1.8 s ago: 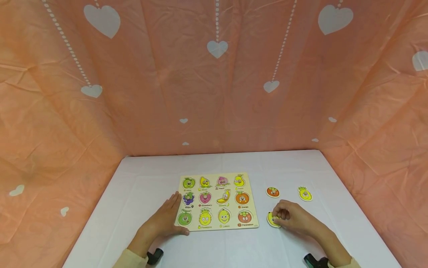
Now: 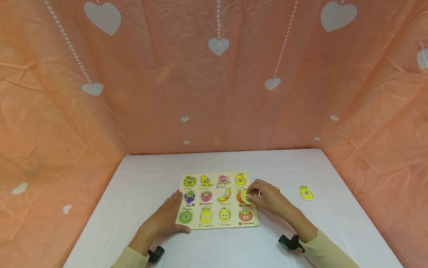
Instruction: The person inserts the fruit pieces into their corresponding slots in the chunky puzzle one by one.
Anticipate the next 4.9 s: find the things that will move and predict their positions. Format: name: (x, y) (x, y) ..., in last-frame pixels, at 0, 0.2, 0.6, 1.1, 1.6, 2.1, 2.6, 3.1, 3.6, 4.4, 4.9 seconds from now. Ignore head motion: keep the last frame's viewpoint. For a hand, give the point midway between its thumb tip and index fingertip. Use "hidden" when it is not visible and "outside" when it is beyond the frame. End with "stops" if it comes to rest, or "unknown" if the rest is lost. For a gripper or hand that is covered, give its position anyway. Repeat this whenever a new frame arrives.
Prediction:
yellow lemon puzzle piece: (247, 197) (251, 197) (260, 200) (263, 202) stops
yellow pineapple puzzle piece: (306, 193) (306, 193) (306, 193) (306, 193) (306, 193) (306, 193) (306, 193) (306, 193) (305, 193) (292, 190) (277, 189)
right hand: (245, 198) (248, 198) (256, 201) (260, 203) (267, 202) (285, 196) (297, 194) (303, 194) (305, 194) (290, 190) (276, 190)

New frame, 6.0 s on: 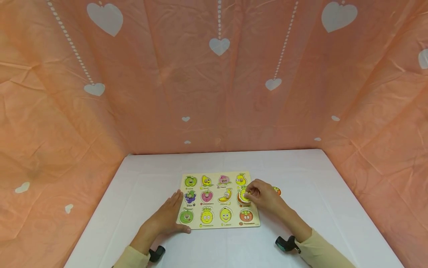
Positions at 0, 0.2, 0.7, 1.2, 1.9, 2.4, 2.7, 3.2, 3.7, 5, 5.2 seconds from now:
yellow pineapple puzzle piece: (245, 195) (240, 196) (225, 202) (215, 208) (208, 214) stops
right hand: (243, 195) (237, 197) (223, 203) (214, 209) (206, 215) (204, 216) (204, 216) (206, 216) (216, 209) (259, 197) (262, 199)

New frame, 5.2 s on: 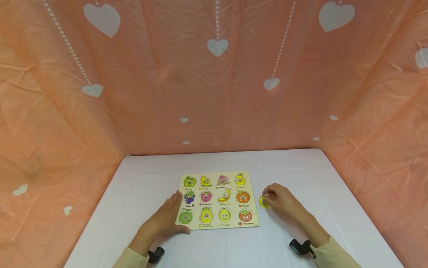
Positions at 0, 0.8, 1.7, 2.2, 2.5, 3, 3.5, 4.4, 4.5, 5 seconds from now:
yellow lemon puzzle piece: (265, 202) (265, 202) (254, 202) (245, 202) (238, 206) (230, 212) (226, 215) stops
right hand: (261, 199) (261, 203) (253, 202) (243, 204) (236, 207) (228, 213) (223, 216) stops

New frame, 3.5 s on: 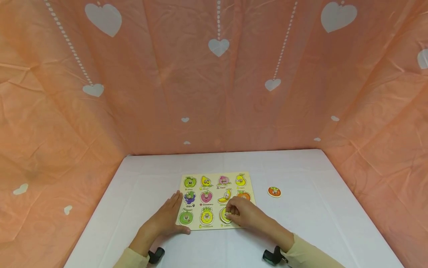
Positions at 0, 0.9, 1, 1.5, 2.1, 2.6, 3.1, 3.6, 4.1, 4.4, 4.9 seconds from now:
right hand: (224, 216) (222, 217) (222, 217) (222, 217) (230, 211) (247, 199) (262, 193) (272, 193) (272, 193) (272, 193) (266, 194)

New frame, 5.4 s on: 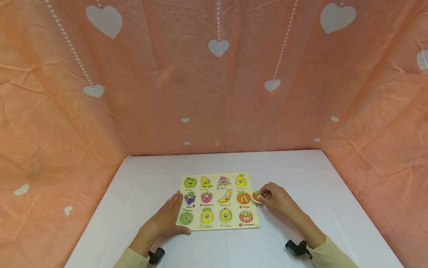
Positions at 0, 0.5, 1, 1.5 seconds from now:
red-orange persimmon puzzle piece: (258, 197) (250, 207) (246, 215) (246, 217)
right hand: (257, 198) (249, 208) (245, 215) (244, 217)

